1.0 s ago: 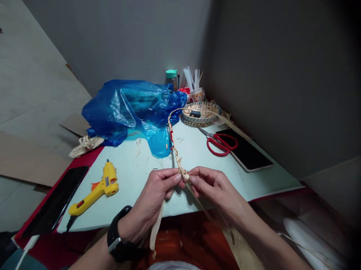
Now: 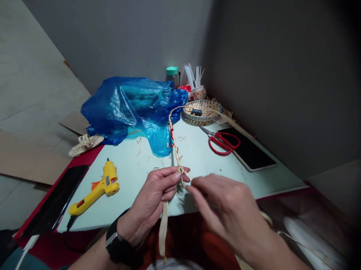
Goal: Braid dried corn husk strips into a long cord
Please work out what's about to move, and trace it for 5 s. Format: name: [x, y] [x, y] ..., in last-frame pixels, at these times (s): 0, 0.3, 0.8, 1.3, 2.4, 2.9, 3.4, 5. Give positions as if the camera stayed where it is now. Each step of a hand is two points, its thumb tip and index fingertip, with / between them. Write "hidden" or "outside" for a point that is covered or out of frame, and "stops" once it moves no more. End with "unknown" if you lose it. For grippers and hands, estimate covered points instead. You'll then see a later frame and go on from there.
braided corn husk cord: [176, 150] [174, 151] [174, 152] [173, 153] [176, 151] [178, 153] [179, 154] [170, 145]
left hand: [185, 172]/[190, 173] [183, 176]/[187, 177] [176, 181]/[180, 181] [183, 201]/[193, 189] [185, 178]/[181, 186] [187, 180]/[182, 189] [189, 181]/[187, 191] [174, 171]/[177, 184]
right hand: [191, 188]/[191, 190] [182, 173]/[176, 175] [179, 175]/[179, 183] [180, 176]/[180, 185] [187, 177]/[187, 181] [194, 184]/[192, 188] [194, 185]/[192, 190] [177, 167]/[179, 178]

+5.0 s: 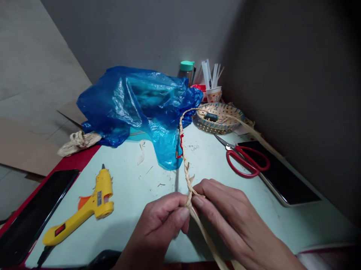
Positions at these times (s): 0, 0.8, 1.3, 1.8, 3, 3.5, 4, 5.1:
braided corn husk cord: [186, 163] [175, 164] [169, 165] [174, 161] [171, 163] hidden hidden [177, 164]
red-handled scissors: [238, 155] [234, 151] [236, 149] [209, 204] [212, 191] [205, 206] [202, 202] [207, 206]
right hand: [196, 200]/[198, 217] [240, 165]/[236, 158] [245, 161]/[245, 161] [209, 234]/[199, 187] [212, 196]/[201, 178] [204, 222]/[191, 200] [202, 208]/[190, 191] [211, 212]/[196, 196]

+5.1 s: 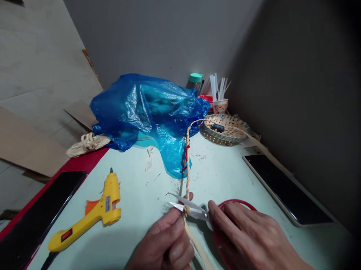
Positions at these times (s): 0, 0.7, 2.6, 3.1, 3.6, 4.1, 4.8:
braided corn husk cord: [188, 174] [187, 174] hidden [187, 169] [186, 170] [185, 176] [197, 183]
red-handled scissors: [216, 220] [209, 215] [235, 198] [213, 204] [214, 201] [231, 170] [233, 172]
left hand: [187, 219]/[195, 202] [184, 220]/[185, 215] unknown
right hand: [222, 227]/[207, 209] [215, 218]/[201, 205] [227, 201]/[225, 194] [203, 210]/[206, 201] [212, 204]/[207, 196] [231, 175]/[232, 167] [202, 227]/[202, 249]

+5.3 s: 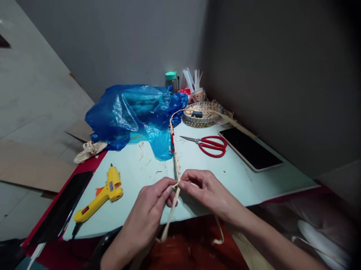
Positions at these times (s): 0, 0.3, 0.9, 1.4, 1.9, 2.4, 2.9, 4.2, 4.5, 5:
left hand: [174, 186]/[180, 194] [176, 182]/[176, 193] [180, 213]/[191, 197] [177, 187]/[178, 178] [177, 187]/[177, 177] [170, 181]/[178, 183] [182, 193]/[180, 176] [179, 182]/[177, 195] [177, 185]/[177, 196] [174, 192]/[178, 193]
right hand: [180, 182]/[182, 192] [181, 181]/[186, 195] [179, 187]/[176, 195] [179, 185]/[169, 187] [180, 185]/[177, 197] [180, 187]/[184, 201] [181, 186]/[180, 199] [180, 216]/[173, 212] [181, 207]/[177, 200] [177, 186]/[171, 189]

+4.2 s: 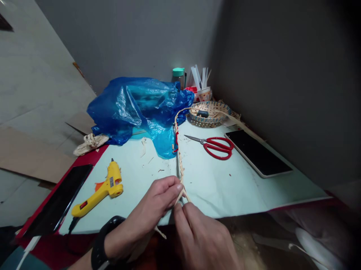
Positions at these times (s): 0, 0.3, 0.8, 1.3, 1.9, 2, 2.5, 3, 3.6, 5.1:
left hand: [183, 183]/[180, 196] [181, 186]/[181, 197] [178, 193]/[181, 194] [188, 223]/[195, 216] [186, 187]/[191, 188] [185, 187]/[191, 189] [181, 191]/[187, 190] [179, 196]/[181, 185] [185, 233]/[192, 210] [185, 191]/[181, 200]
right hand: [183, 219]/[176, 213] [185, 209]/[182, 202] [181, 187]/[174, 190] [181, 190]/[176, 202] [191, 198]/[179, 193] [197, 202]/[185, 200] [190, 212]/[181, 201] [179, 189]/[172, 186] [181, 189]/[177, 202] [201, 224]/[191, 223]

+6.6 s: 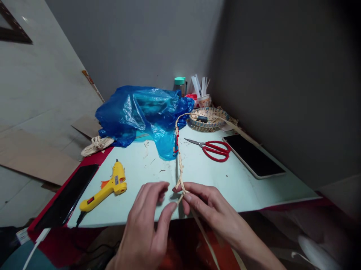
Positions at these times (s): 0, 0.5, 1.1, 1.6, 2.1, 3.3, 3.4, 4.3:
left hand: [174, 204]/[176, 192] [187, 192]/[191, 191] [181, 193]/[187, 193] [175, 211]/[178, 223] [178, 209]/[183, 203] [186, 197]/[184, 205] [186, 196]/[181, 206] unknown
right hand: [184, 191]/[183, 210] [196, 207]/[186, 202] [191, 197]/[185, 190] [179, 196]/[182, 209] [184, 197]/[185, 205] [196, 211]/[192, 202] [192, 207]/[188, 201] [184, 127]/[185, 131]

